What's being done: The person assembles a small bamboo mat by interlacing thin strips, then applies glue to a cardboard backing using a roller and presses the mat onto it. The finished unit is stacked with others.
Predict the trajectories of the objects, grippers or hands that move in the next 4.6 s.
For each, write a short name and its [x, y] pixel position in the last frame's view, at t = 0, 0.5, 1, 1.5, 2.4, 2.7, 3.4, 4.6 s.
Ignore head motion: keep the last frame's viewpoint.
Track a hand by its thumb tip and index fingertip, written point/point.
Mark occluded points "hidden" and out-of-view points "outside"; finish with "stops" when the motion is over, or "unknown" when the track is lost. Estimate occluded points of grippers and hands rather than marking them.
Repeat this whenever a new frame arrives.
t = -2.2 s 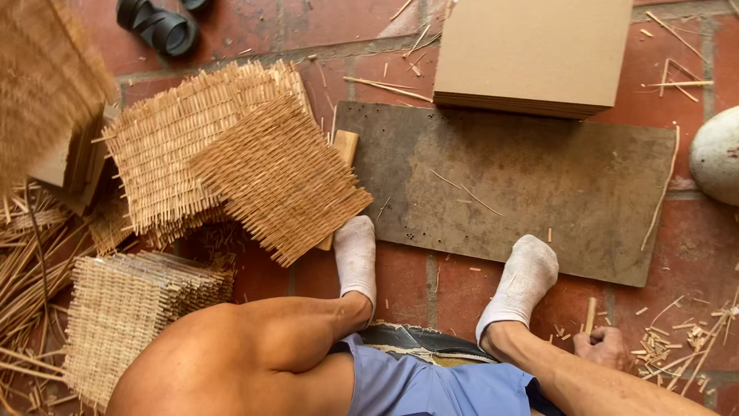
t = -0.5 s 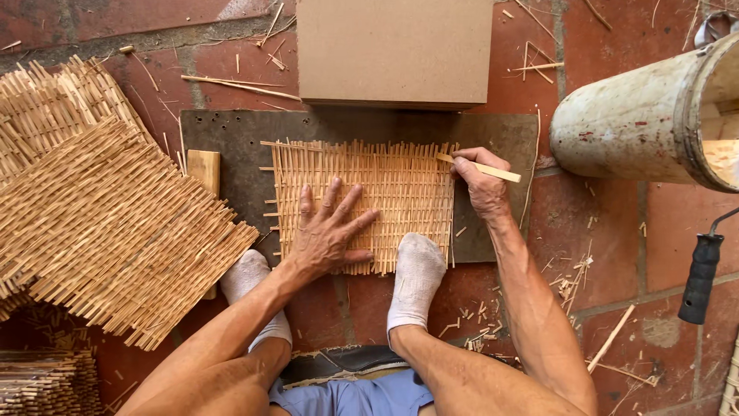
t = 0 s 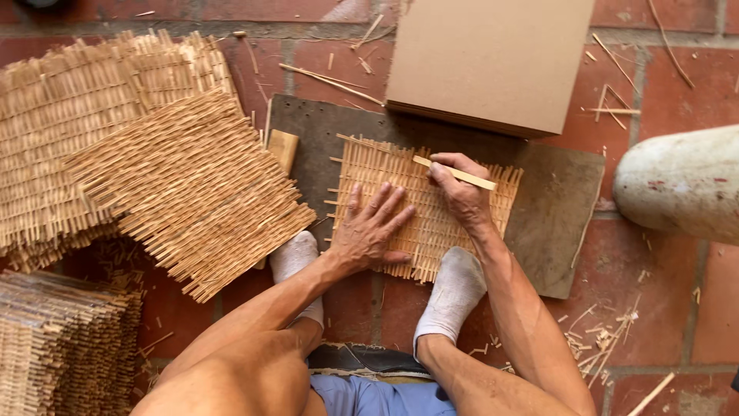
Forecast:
flat bamboo stick tool: [455, 173] [431, 165] [487, 190] [458, 179] [544, 258] stops
short thin bamboo strip: hidden hidden hidden hidden hidden [385, 177] [403, 161] [388, 148]
left hand: [410, 262]/[410, 204] [407, 263]/[407, 207] [401, 254]/[395, 208] [400, 252]/[392, 204] [337, 152]/[339, 148] [359, 138]/[366, 131] [378, 164]/[378, 158] [370, 156]/[371, 142]
right hand: [437, 165]/[433, 159] [418, 158]/[412, 155] [471, 176]/[466, 173] [440, 170]/[436, 166] [363, 174]/[363, 160] [382, 172]/[381, 170] [395, 161]/[392, 160] [377, 146]/[379, 146]

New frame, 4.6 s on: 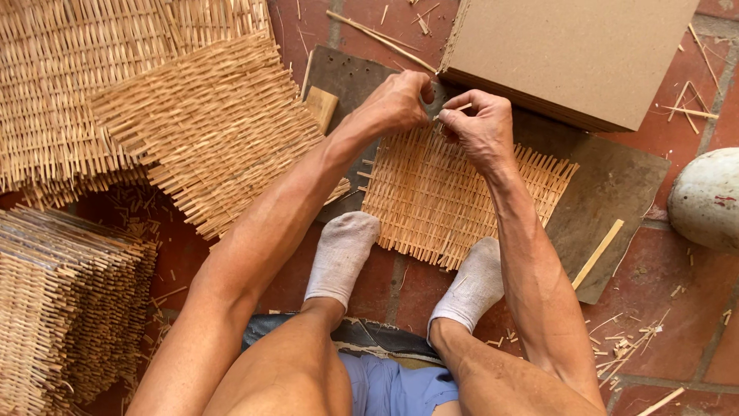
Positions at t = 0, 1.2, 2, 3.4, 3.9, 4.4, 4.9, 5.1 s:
short thin bamboo strip: [451, 112] [439, 114] [439, 119] [425, 118] [423, 115] [418, 115] stops
left hand: [426, 118]/[429, 103] [425, 124]/[426, 115] [414, 119]/[419, 116] [417, 123]/[419, 114] [412, 121]/[413, 105] stops
right hand: [440, 109]/[442, 109] [450, 106]/[443, 104] [452, 112]/[450, 110] [433, 111]/[431, 109] [428, 104]/[426, 104] [425, 116]/[423, 114] [418, 109]/[417, 108] [417, 119]/[417, 116]

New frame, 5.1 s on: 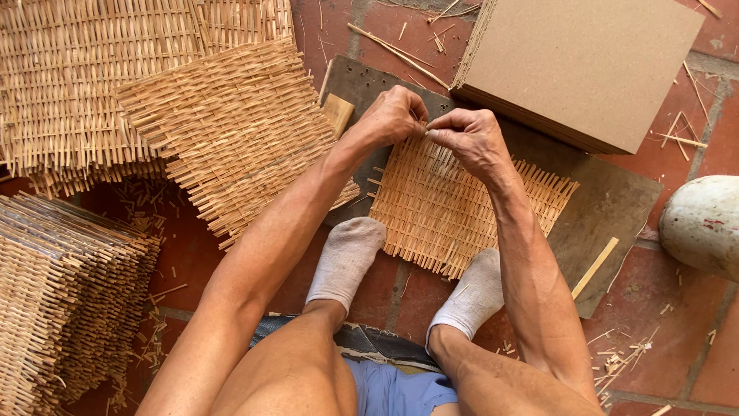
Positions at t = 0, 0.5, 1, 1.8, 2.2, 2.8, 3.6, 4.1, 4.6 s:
flat bamboo stick tool: [595, 268] [595, 268] [595, 268] [533, 204] [507, 202] [484, 163] [512, 178] [552, 203] [544, 194]
left hand: [423, 132]/[422, 123] [403, 115]/[413, 91] [407, 139]/[407, 131] [413, 170]/[405, 130] [419, 179]/[410, 137] [419, 180]/[410, 141] [435, 194]/[429, 157] [450, 220]/[459, 181] [456, 211]/[454, 170]
right hand: [431, 133]/[430, 129] [430, 126]/[430, 113] [525, 213]/[527, 204] [525, 219]/[535, 194] [485, 184]/[482, 186] [470, 153]/[459, 151] [490, 166]/[482, 169] [525, 183]/[520, 182] [523, 174]/[517, 175]

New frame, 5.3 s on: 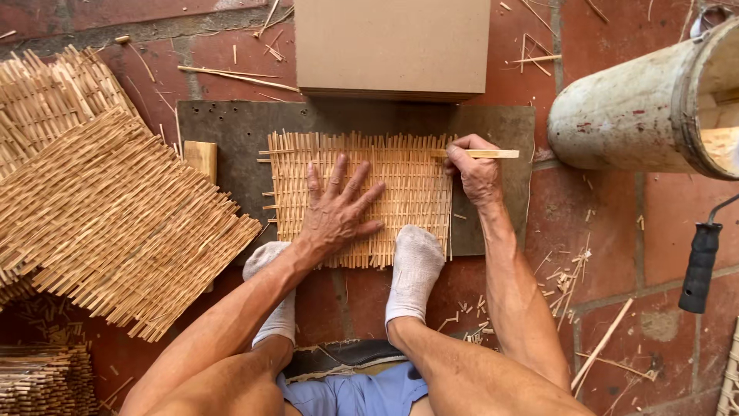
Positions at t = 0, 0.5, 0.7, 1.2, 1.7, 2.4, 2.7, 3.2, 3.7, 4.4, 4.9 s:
small woven bamboo mat: [359, 199] [359, 199] [359, 199] [359, 199] [359, 199] [359, 199] [359, 199] [359, 199] [359, 199] [366, 185] [370, 182]
flat bamboo stick tool: [476, 154] [460, 145] [481, 157] [514, 179] [487, 152] [461, 149] [462, 146] [492, 238] [463, 260] [503, 248] [465, 203]
darker woven bamboo mat: [115, 223] [115, 223] [115, 223] [115, 223] [115, 223] [115, 223] [115, 223] [115, 223] [115, 223] [115, 223] [85, 242]
left hand: [383, 232]/[382, 182] [388, 234]/[386, 189] [389, 232]/[387, 190] [385, 229]/[385, 195] [390, 238]/[393, 195] [391, 236]/[395, 195] [392, 236]/[395, 193] [393, 229]/[401, 194] [393, 232]/[407, 198] [393, 228]/[410, 189] [225, 161]/[181, 119]
right hand: [452, 146]/[449, 150] [439, 138]/[435, 140] [462, 142]/[458, 145] [490, 165]/[487, 163] [463, 147]/[459, 150] [436, 142]/[434, 141] [439, 144]/[437, 148] [477, 227]/[471, 225] [445, 257]/[444, 258] [492, 240]/[486, 249] [446, 206]/[471, 194]

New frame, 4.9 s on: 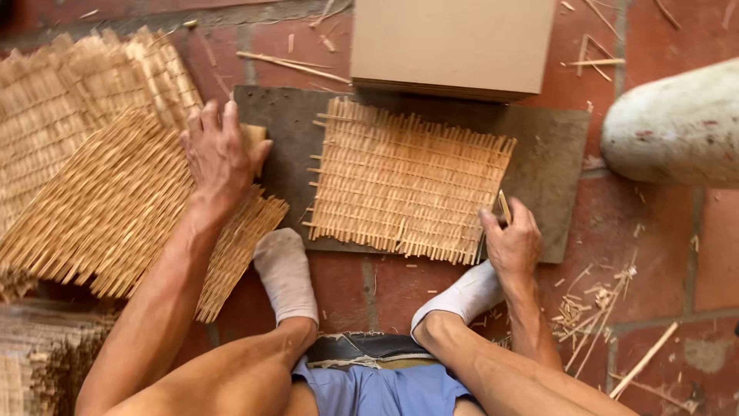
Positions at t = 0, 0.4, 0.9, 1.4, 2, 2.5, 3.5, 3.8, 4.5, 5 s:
flat bamboo stick tool: [505, 208] [464, 212] [493, 223] [548, 236] [544, 256] [500, 284] [504, 270] [480, 262] [463, 246] [464, 244]
flat wooden block: [253, 144] [253, 144] [251, 146] [329, 167] [423, 193] [422, 192] [421, 190] [423, 188] stops
darker woven bamboo mat: [141, 214] [150, 214] [149, 216] [154, 213] [162, 208] stops
left hand: [270, 148]/[234, 105] [373, 211]/[370, 157] [269, 138]/[233, 116] unknown
right hand: [485, 210]/[512, 200] [444, 212]/[493, 183] [482, 216]/[505, 203] [525, 225]/[529, 213] [543, 236]/[522, 233] [485, 273]/[483, 269] [486, 261]/[481, 260] [461, 252]/[458, 256] [437, 243]/[436, 246] [441, 237]/[438, 240]

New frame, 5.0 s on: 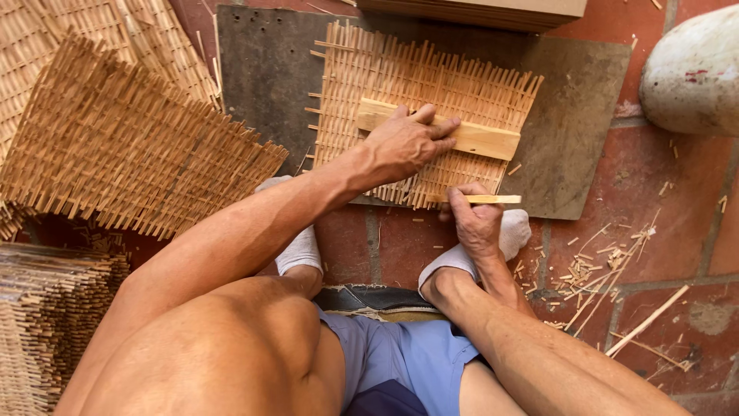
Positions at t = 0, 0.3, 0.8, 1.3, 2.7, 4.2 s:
flat bamboo stick tool: [476, 199] [435, 191] [424, 192] [427, 186] [401, 173] [554, 266]
flat wooden block: [438, 129] [440, 129] [442, 131] [443, 130] [448, 128] [378, 52]
left hand: [431, 151]/[456, 141] [429, 156]/[456, 141] [430, 153]/[458, 145] [431, 152]/[455, 145] [450, 144]/[434, 151] [349, 104]/[338, 78]
right hand: [451, 190]/[447, 194] [412, 192]/[413, 193] [401, 192]/[405, 194] [403, 186]/[406, 190] [376, 175]/[380, 173] [536, 266]/[543, 273]

